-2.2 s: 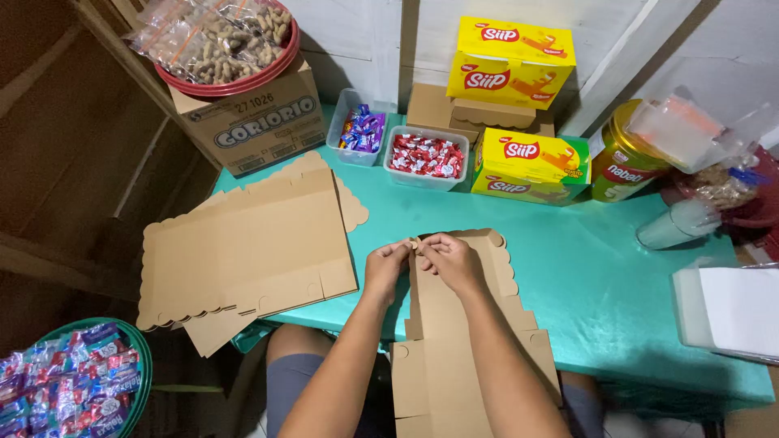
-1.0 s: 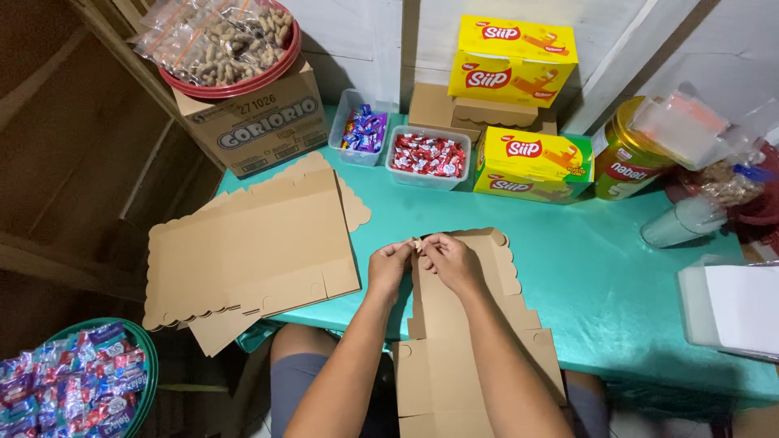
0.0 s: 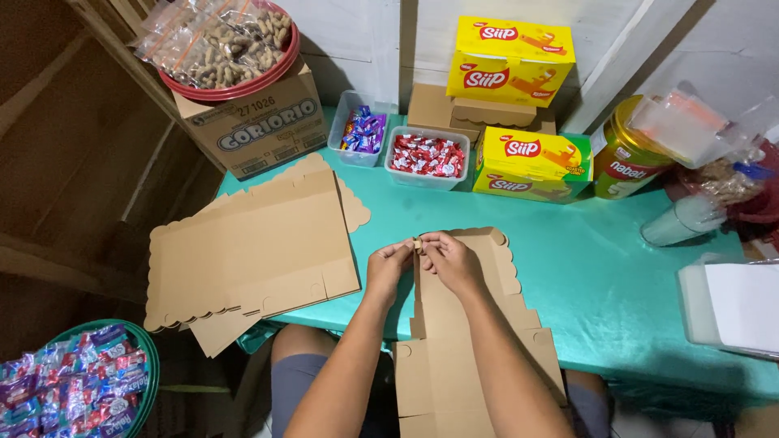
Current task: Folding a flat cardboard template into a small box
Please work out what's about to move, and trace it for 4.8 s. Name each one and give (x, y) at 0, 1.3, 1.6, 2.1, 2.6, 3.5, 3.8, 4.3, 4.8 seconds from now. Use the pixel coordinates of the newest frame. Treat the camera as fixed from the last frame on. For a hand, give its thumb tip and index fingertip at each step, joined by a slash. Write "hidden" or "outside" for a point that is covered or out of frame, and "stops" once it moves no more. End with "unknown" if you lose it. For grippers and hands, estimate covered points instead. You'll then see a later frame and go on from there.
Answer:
brown cardboard box template: (467, 335) (467, 334) (467, 335) (468, 334) (470, 330) (536, 324) (532, 331) (511, 338) (507, 326)
left hand: (413, 244)/(415, 244) (409, 249)/(412, 248) (415, 246)/(415, 250) (405, 248)/(397, 250) (399, 251)/(399, 255) (411, 269)/(414, 277) (412, 254)/(414, 252) (421, 263)/(424, 260) (430, 253)/(433, 251)
right hand: (423, 249)/(417, 243) (420, 250)/(416, 250) (420, 247)/(416, 249) (421, 255)/(417, 245) (496, 253)/(514, 230) (464, 266)/(445, 251) (449, 283)/(438, 271) (433, 271)/(427, 261) (431, 243)/(425, 243)

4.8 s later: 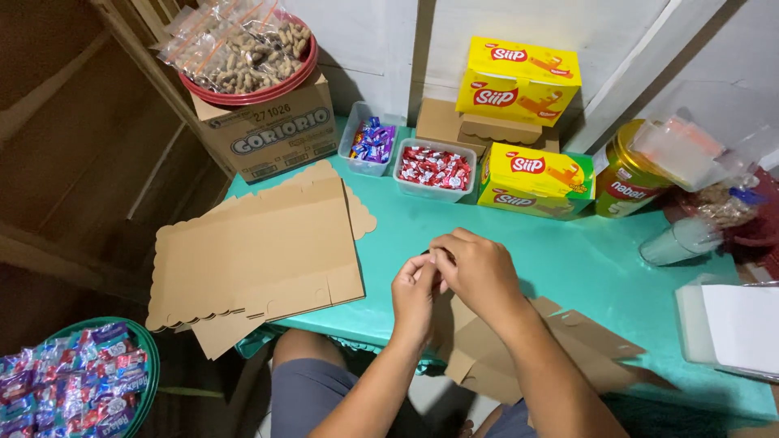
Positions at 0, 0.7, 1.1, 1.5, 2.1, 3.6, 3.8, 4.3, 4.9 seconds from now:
brown cardboard box template: (511, 335) (514, 338) (514, 338) (514, 338) (514, 337) (506, 337) (503, 336) (452, 332) (449, 323)
left hand: (435, 261)/(438, 259) (426, 269)/(428, 268) (426, 271)/(428, 271) (425, 270)/(426, 271) (419, 270)/(424, 268) (422, 270)/(424, 268) (416, 271)/(421, 270) (422, 258)/(427, 256) (444, 246)/(448, 256)
right hand: (439, 250)/(433, 250) (435, 265)/(432, 263) (438, 267)/(432, 264) (436, 265)/(433, 263) (434, 269)/(429, 263) (429, 272)/(420, 268) (434, 282)/(423, 273) (432, 283)/(435, 269) (450, 267)/(455, 258)

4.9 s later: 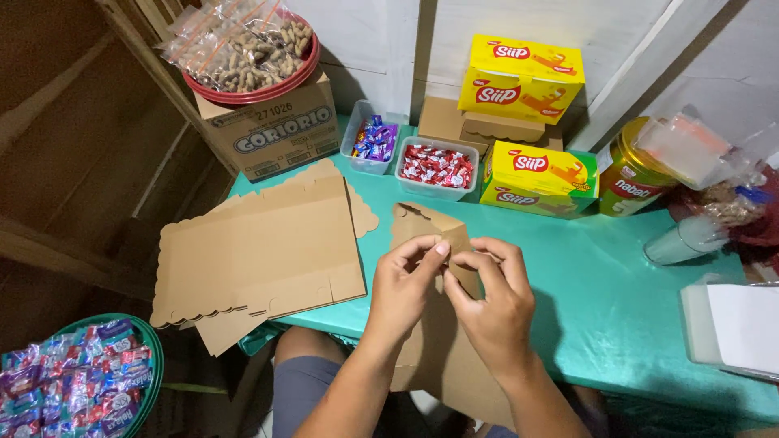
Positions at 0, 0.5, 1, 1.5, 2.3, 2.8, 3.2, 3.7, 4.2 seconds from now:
brown cardboard box template: (450, 322) (454, 310) (456, 307) (461, 282) (466, 291) (463, 294) (461, 281) (461, 282) (471, 271)
left hand: (446, 246)/(449, 255) (457, 248)/(447, 262) (465, 246)/(463, 247) (396, 240)/(386, 223) (432, 248)/(427, 222) (426, 254)/(420, 236) (416, 239)/(407, 221) (411, 263)/(404, 237) (425, 248)/(415, 213)
right hand: (451, 267)/(457, 257) (468, 260)/(464, 260) (469, 259)/(471, 261) (516, 235)/(535, 227) (502, 244)/(519, 208) (487, 248)/(500, 224) (499, 257)/(515, 230) (500, 256)/(503, 248) (504, 260)/(522, 235)

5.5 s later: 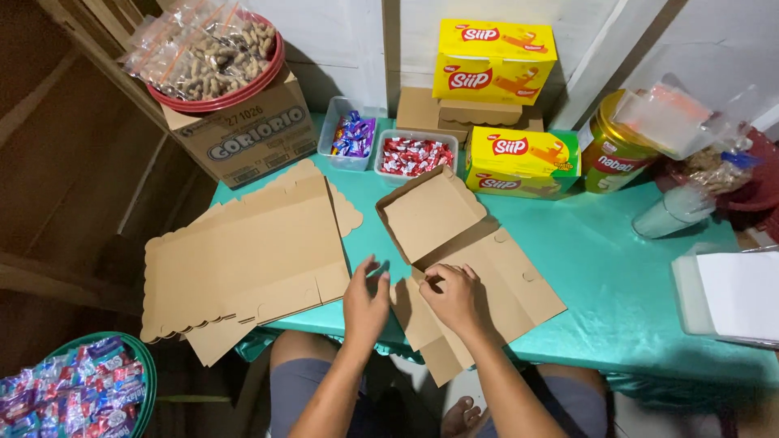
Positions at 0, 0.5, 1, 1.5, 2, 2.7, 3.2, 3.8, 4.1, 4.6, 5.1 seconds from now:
left hand: (386, 274)/(373, 255) (402, 293)/(400, 292) (415, 283)/(414, 288) (414, 283)/(411, 290) (411, 283)/(409, 289) (409, 282)/(410, 283) (412, 279)/(413, 282) (409, 281)/(411, 283) (408, 283)/(411, 285) (406, 282)/(408, 283) (404, 276)/(412, 279)
right hand: (424, 282)/(426, 281) (424, 286)/(429, 284) (425, 291)/(428, 280) (425, 279)/(424, 277) (411, 258)/(412, 265) (423, 280)/(421, 282) (422, 282)/(422, 282) (426, 274)/(422, 277) (420, 277)/(414, 277) (422, 278)/(417, 280) (416, 274)/(411, 280)

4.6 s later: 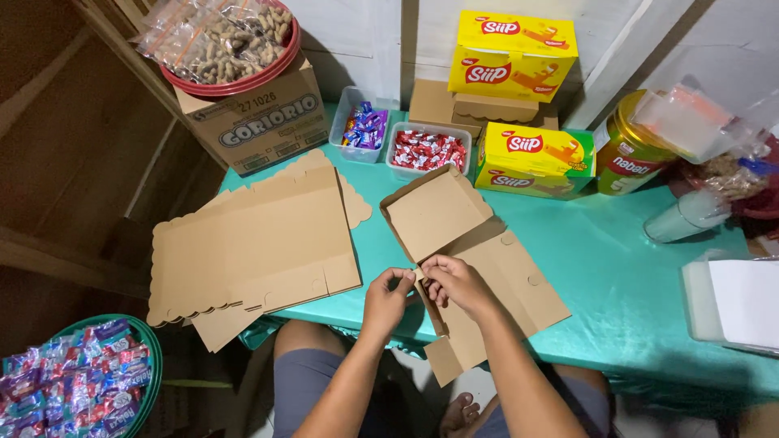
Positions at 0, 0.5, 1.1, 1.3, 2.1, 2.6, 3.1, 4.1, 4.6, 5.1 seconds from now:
brown cardboard box template: (469, 259) (467, 261) (467, 267) (467, 268) (466, 266) (463, 266) (454, 264) (469, 276) (475, 283) (475, 283)
left hand: (411, 276)/(413, 277) (410, 270)/(417, 273) (409, 265)/(415, 273) (411, 267)/(416, 272) (414, 270)/(410, 278) (404, 275)/(397, 280) (395, 269)/(395, 277) (435, 269)/(434, 274) (449, 235)/(453, 255) (443, 256)/(442, 262)
right hand: (427, 272)/(422, 275) (422, 268)/(417, 274) (420, 269)/(415, 272) (418, 264)/(415, 269) (419, 275)/(416, 273) (418, 280)/(414, 270) (449, 276)/(447, 259) (520, 262)/(508, 244) (513, 270)/(498, 255) (517, 266)/(503, 252)

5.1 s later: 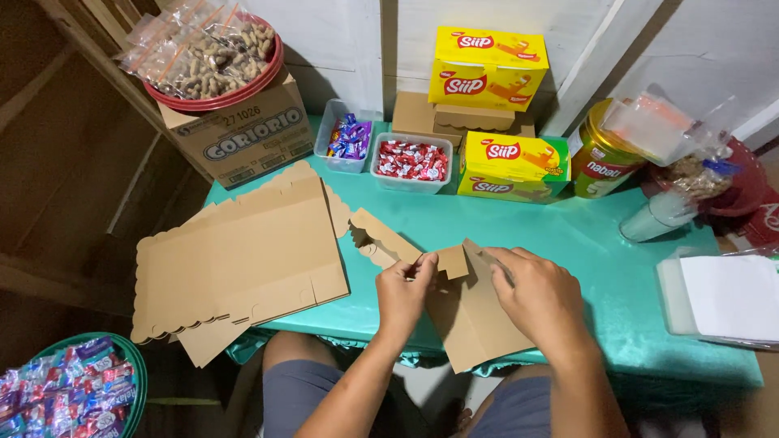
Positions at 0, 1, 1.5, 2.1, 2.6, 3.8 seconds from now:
left hand: (429, 262)/(428, 268) (434, 272)/(434, 280) (439, 274)/(433, 295) (438, 271)/(440, 281) stops
right hand: (499, 269)/(485, 256) (468, 286)/(456, 262) (459, 280)/(454, 272) (450, 291)/(464, 272) (454, 269)/(454, 269) (443, 273)/(446, 275)

